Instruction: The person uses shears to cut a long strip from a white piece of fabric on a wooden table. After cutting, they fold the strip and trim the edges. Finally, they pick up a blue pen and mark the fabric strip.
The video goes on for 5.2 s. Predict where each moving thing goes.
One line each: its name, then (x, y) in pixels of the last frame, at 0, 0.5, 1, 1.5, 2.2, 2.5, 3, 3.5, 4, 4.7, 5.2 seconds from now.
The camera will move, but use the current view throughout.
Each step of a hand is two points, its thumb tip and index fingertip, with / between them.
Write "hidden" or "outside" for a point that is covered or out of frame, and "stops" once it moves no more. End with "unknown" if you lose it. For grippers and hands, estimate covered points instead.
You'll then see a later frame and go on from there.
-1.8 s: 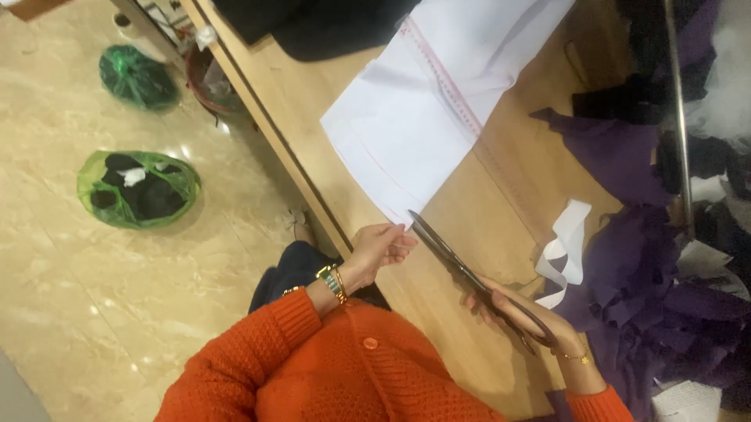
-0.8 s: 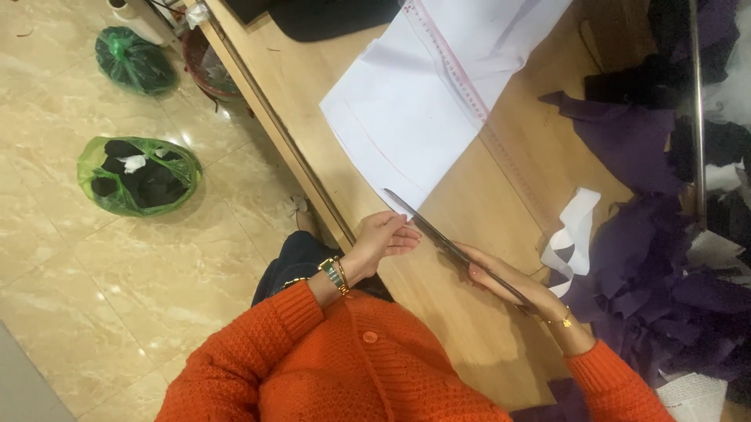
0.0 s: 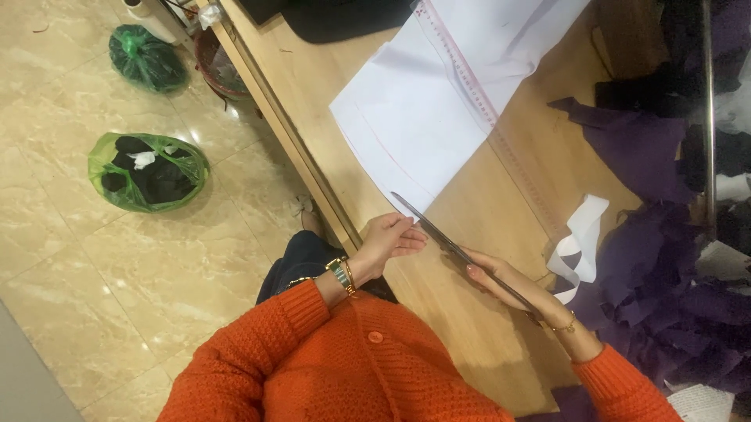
large metal shears: (460, 252) (450, 243) (442, 239) (428, 228) (413, 219) (409, 220) (397, 208) (392, 204) (385, 193) (374, 187) (380, 195)
thin white fabric offcut: hidden hidden hidden (398, 207) (394, 209) (392, 211) (385, 209) stops
left hand: (410, 218)/(417, 225) (411, 219)/(416, 227) (411, 219)/(415, 227) (409, 222)/(415, 229) (406, 225)/(409, 233) (403, 229)/(405, 235) (398, 231)/(403, 238) (398, 232)/(401, 239) (398, 232)/(401, 238) (398, 233)/(403, 239) (402, 241)/(405, 246)
right hand: (459, 258)/(444, 237) (453, 249)/(433, 241) (439, 241)/(435, 258) (428, 235)/(424, 244) (416, 224)/(413, 249) (411, 223)/(413, 248) (395, 207)/(398, 233) (387, 205)/(394, 229) (380, 192)/(392, 217) (366, 185)/(380, 214) (382, 201)/(396, 228)

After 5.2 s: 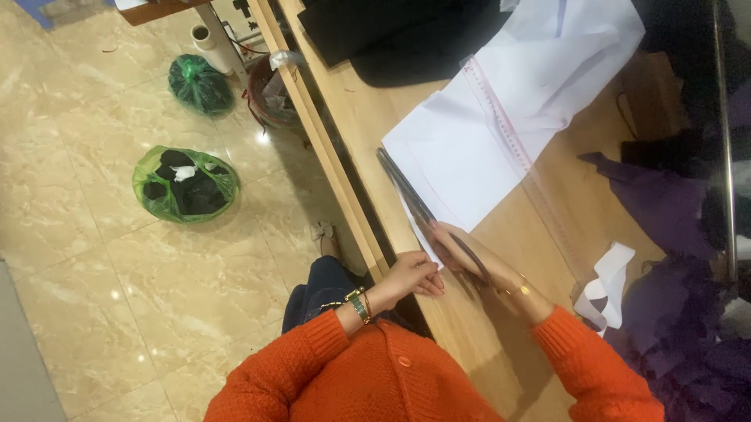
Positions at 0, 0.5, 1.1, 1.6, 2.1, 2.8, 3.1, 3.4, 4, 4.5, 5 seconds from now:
large metal shears: (428, 220) (565, 290) (535, 275) (529, 277) (527, 275) (523, 277) (523, 275) (514, 268) (506, 263) (500, 261) (492, 247)
thin white fabric offcut: (419, 237) (433, 240) (444, 264) stops
left hand: (439, 267)/(440, 272) (461, 278)/(469, 255) (459, 286)/(461, 241) stops
right hand: (431, 225)/(439, 252) (587, 309)/(566, 297) (534, 285)/(517, 273) (520, 284)/(514, 282) (525, 282)/(512, 280) (517, 286)/(521, 295) (515, 280)/(513, 289) (508, 278)/(505, 282) (502, 274)/(499, 274) (498, 270)/(491, 267) (483, 247)/(471, 246)

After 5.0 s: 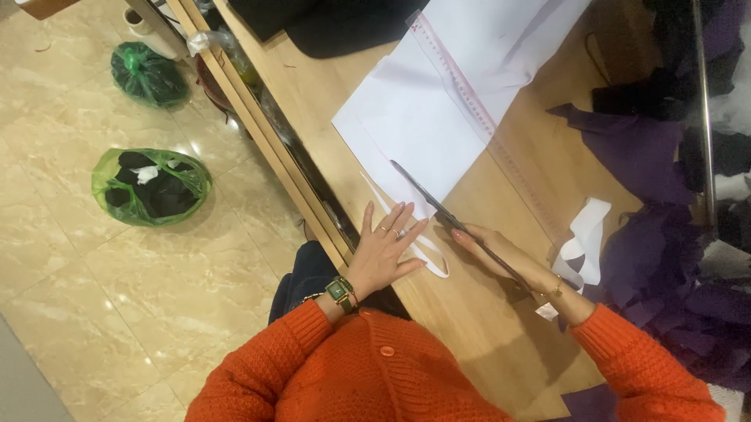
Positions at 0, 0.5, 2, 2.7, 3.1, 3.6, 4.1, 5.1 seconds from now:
large metal shears: (456, 225) (439, 211) (415, 191) (406, 183) (401, 179) (389, 169) (398, 166) (501, 300)
curved white fabric strip: hidden (361, 157) (361, 157) (361, 157) (361, 157) (361, 157) (361, 157) (375, 185)
right hand: (445, 228)/(437, 225) (428, 216)/(424, 221) (407, 185)/(407, 210) (398, 181)/(407, 211) (391, 176)/(403, 207) (378, 167)/(387, 199) (395, 174)/(397, 196) (509, 312)/(494, 304)

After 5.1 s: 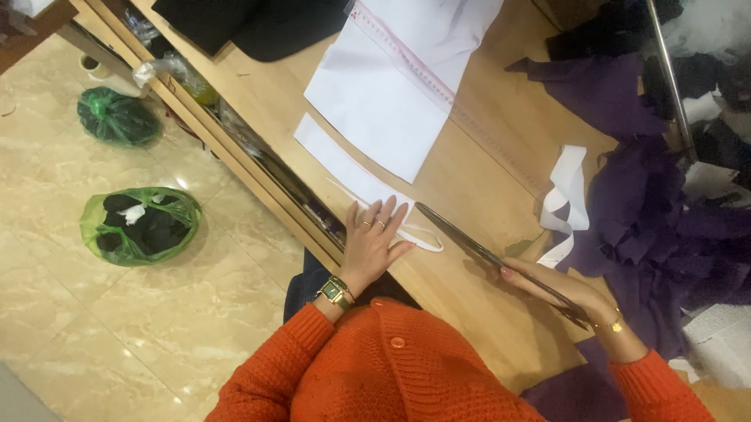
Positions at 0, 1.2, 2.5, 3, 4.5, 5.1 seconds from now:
large metal shears: (495, 260) (487, 245) (471, 240) (456, 235) (442, 229) (431, 225)
left hand: (415, 246)/(406, 206) (413, 243)/(405, 206) (397, 233)/(384, 198) (395, 233)/(379, 199) (389, 231)/(380, 200) (389, 231)/(382, 201)
right hand: (504, 269)/(491, 266) (471, 247)/(471, 259) (459, 247)/(457, 254) (450, 246)/(459, 253) (433, 236)/(427, 233) (419, 233)/(423, 236)

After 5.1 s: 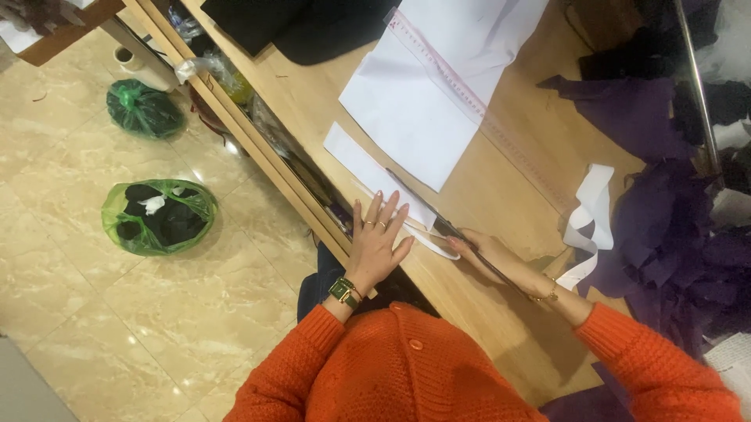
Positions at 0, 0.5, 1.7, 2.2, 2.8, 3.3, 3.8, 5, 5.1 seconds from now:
large metal shears: (455, 233) (454, 231) (445, 225) (437, 219) (432, 214) (421, 206) (422, 208) (426, 216) (426, 215)
left hand: (412, 236)/(407, 206) (412, 237)/(408, 208) (413, 235)/(409, 209) (413, 235)/(410, 209) (412, 236)/(410, 209) (407, 231)/(406, 206) (357, 168)/(347, 148) (356, 162)/(350, 145) (356, 161)/(350, 145)
right hand: (444, 240)/(445, 244) (444, 240)/(443, 239) (435, 232)/(439, 239) (423, 228)/(428, 230) (418, 222)/(421, 226) (410, 217)/(418, 227) (414, 219)/(422, 231) (415, 226)/(420, 234) (414, 226)/(419, 231)

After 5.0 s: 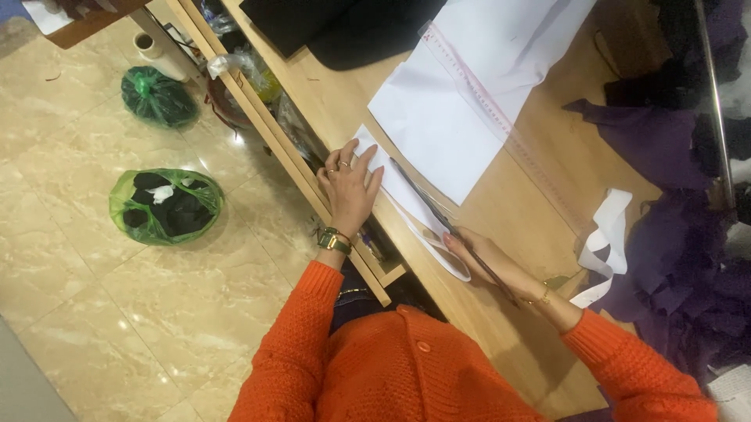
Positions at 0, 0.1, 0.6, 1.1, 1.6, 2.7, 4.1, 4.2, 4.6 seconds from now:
large metal shears: (449, 227) (448, 227) (448, 229) (449, 229) (441, 220) (431, 210) (428, 206) (428, 202) (498, 231)
right hand: (438, 238)/(440, 244) (437, 237)/(440, 242) (438, 237)/(439, 241) (445, 237)/(442, 247) (429, 228)/(429, 229) (426, 218)/(431, 235) (421, 212)/(425, 224) (424, 211)/(427, 223) (477, 235)/(481, 239)

